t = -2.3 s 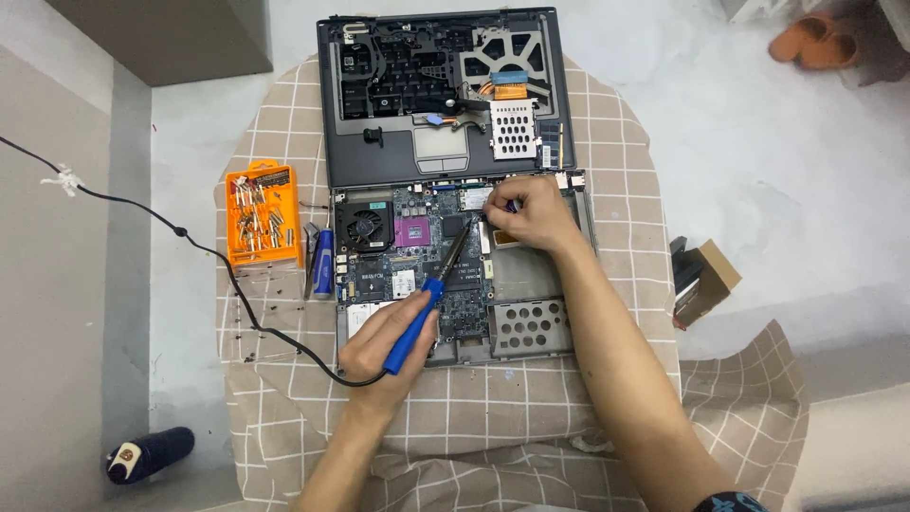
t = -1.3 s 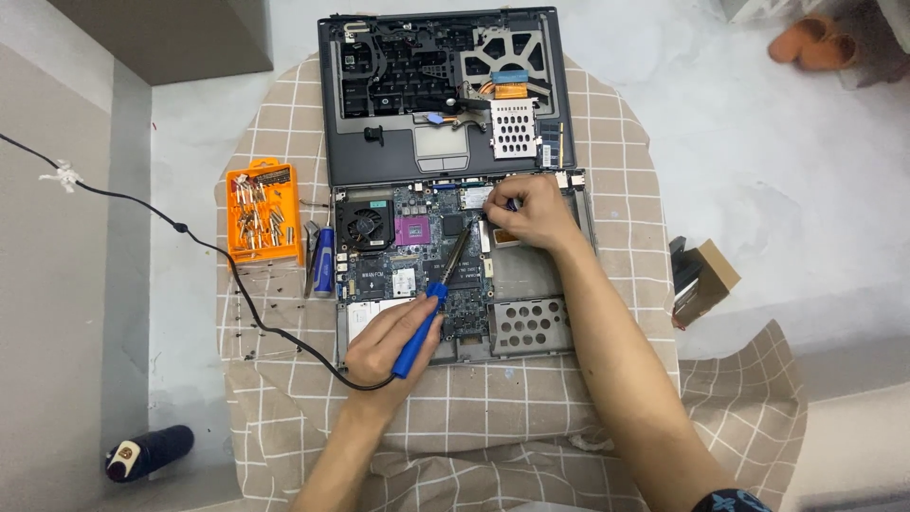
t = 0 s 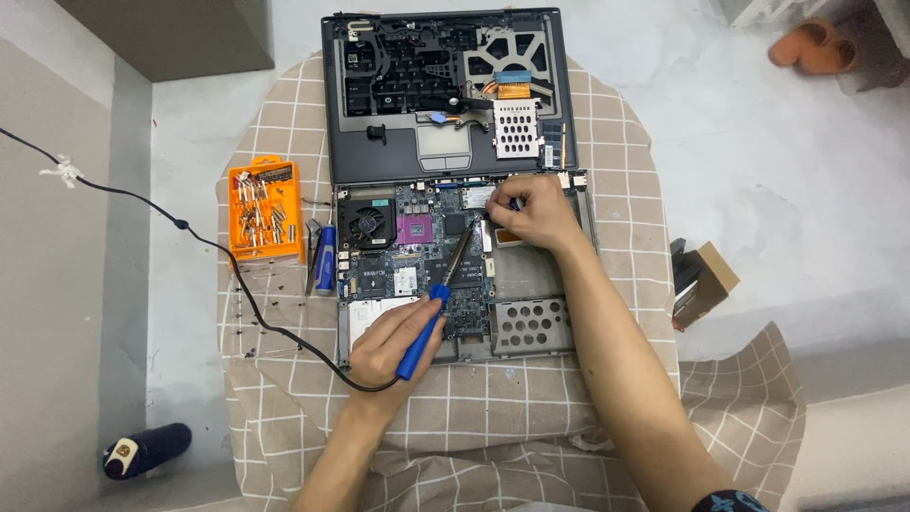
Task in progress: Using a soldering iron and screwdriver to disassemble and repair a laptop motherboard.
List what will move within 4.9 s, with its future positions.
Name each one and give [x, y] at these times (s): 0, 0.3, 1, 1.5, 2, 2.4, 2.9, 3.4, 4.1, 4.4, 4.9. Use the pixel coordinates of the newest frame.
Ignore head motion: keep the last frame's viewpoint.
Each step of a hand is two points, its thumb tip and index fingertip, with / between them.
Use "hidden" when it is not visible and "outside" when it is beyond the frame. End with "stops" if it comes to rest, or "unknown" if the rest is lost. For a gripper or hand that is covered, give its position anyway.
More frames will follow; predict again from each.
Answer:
blue-handled soldering iron: [439, 296] [441, 296] [443, 298] [440, 299] [397, 291] [385, 298] [327, 277] [332, 289] [327, 300] [304, 310] hidden
laptop base with motherboard: [466, 270] [466, 270] [466, 270] [466, 270] [466, 270] [466, 270] [466, 270] [466, 270] [473, 272] [475, 264] [477, 310]
solder wire coil: [513, 203] [513, 205] [514, 204] [512, 204] [516, 204] [529, 205] [585, 179] [611, 227] [603, 239] [620, 244] [678, 294]
small rosin flux box: [506, 236] [506, 236] [506, 236] [506, 236] [506, 236] [506, 236] [506, 236] [506, 236] [534, 232] [552, 219] [594, 260]
left hand: [436, 319]/[439, 305] [440, 319]/[445, 303] [441, 318]/[447, 306] [435, 320]/[443, 308] [394, 316]/[389, 302] [386, 324]/[371, 307] [317, 300]/[306, 280] [326, 310]/[317, 294] [312, 322]/[306, 304] [283, 340]/[281, 317] unknown
right hand: [491, 210]/[510, 219] [492, 211]/[511, 219] [492, 209]/[509, 220] [493, 210]/[510, 221] [494, 211]/[511, 222] [502, 205]/[513, 218] [579, 180]/[600, 190] [616, 222]/[628, 242] [601, 241]/[614, 260] [623, 248]/[638, 270] [697, 289]/[703, 301]

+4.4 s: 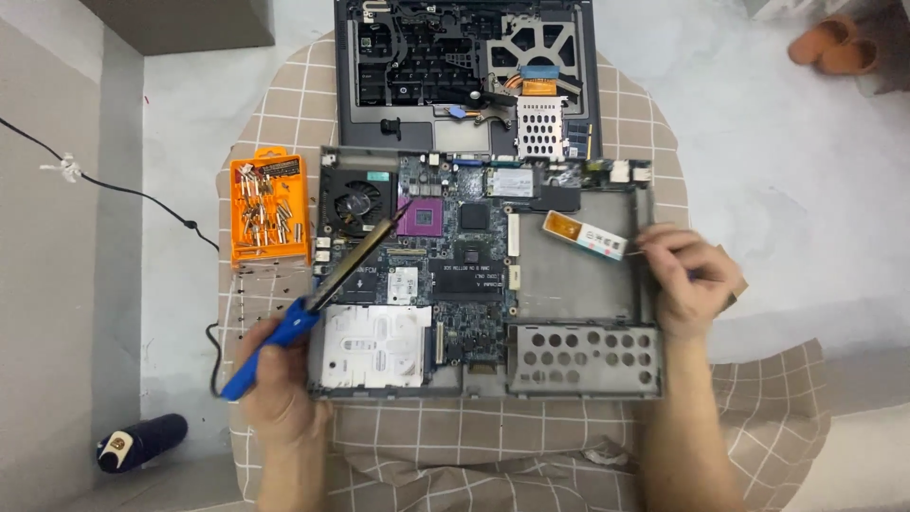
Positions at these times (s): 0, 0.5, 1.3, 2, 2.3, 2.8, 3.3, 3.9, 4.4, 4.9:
blue-handled soldering iron: [297, 320] hidden hidden hidden [340, 367] [377, 328] [376, 324] [408, 284] [425, 286] [445, 295]
laptop base with motherboard: [486, 270] [485, 315] hidden hidden [496, 285] [493, 269] [486, 271] stops
solder wire coil: [647, 252] [710, 309] hidden hidden [638, 272] [629, 245] [617, 237] [519, 233] stops
small rosin flux box: [584, 235] [618, 269] hidden hidden [575, 264] [562, 248] [553, 250] hidden hidden hidden
right hand: [650, 256]/[667, 281] [733, 305]/[740, 319] unknown

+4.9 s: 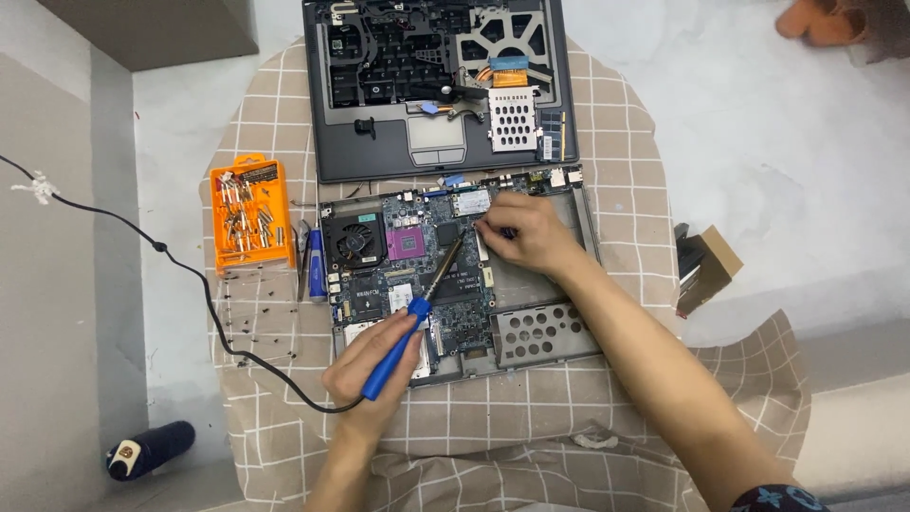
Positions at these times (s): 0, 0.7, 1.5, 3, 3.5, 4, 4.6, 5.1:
blue-handled soldering iron: [418, 310] [434, 320] [433, 324] [427, 323] [428, 322] [429, 325] [423, 321] [419, 321]
solder wire coil: [505, 232] [503, 238] [502, 236] [503, 232] [501, 231] [502, 231] [501, 232] [487, 241]
left hand: [418, 341]/[410, 318] [435, 352]/[434, 333] [436, 354]/[435, 338] [428, 360]/[430, 341] [431, 358]/[433, 341] [428, 345]/[438, 342] [424, 345]/[433, 338] [420, 346]/[426, 338]

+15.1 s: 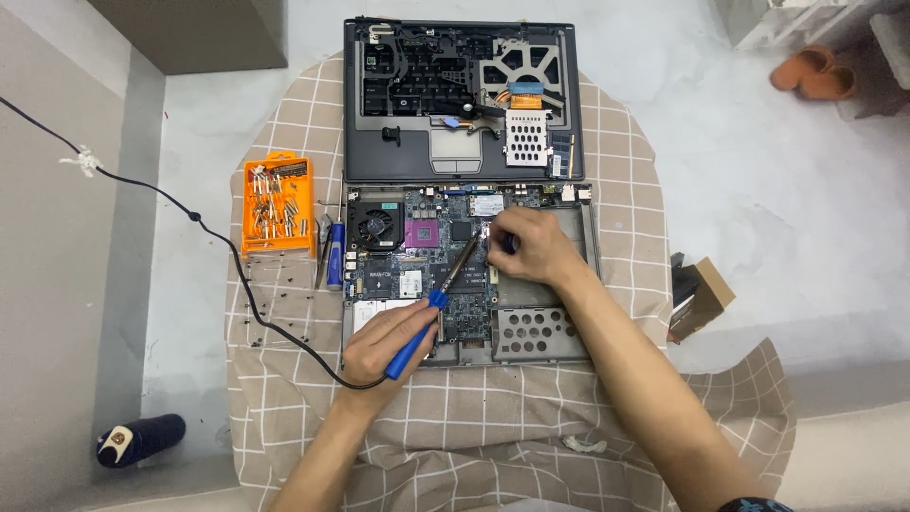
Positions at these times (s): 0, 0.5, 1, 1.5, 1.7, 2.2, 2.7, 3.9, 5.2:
solder wire coil: [508, 243] [533, 246] [539, 248] [541, 236] [541, 236] [524, 245] [515, 251] stops
right hand: [489, 244]/[498, 240] [506, 265]/[526, 240] [517, 259]/[543, 254] [523, 238]/[532, 240] [518, 233]/[522, 236] [503, 246]/[513, 247] [503, 251]/[515, 259] stops

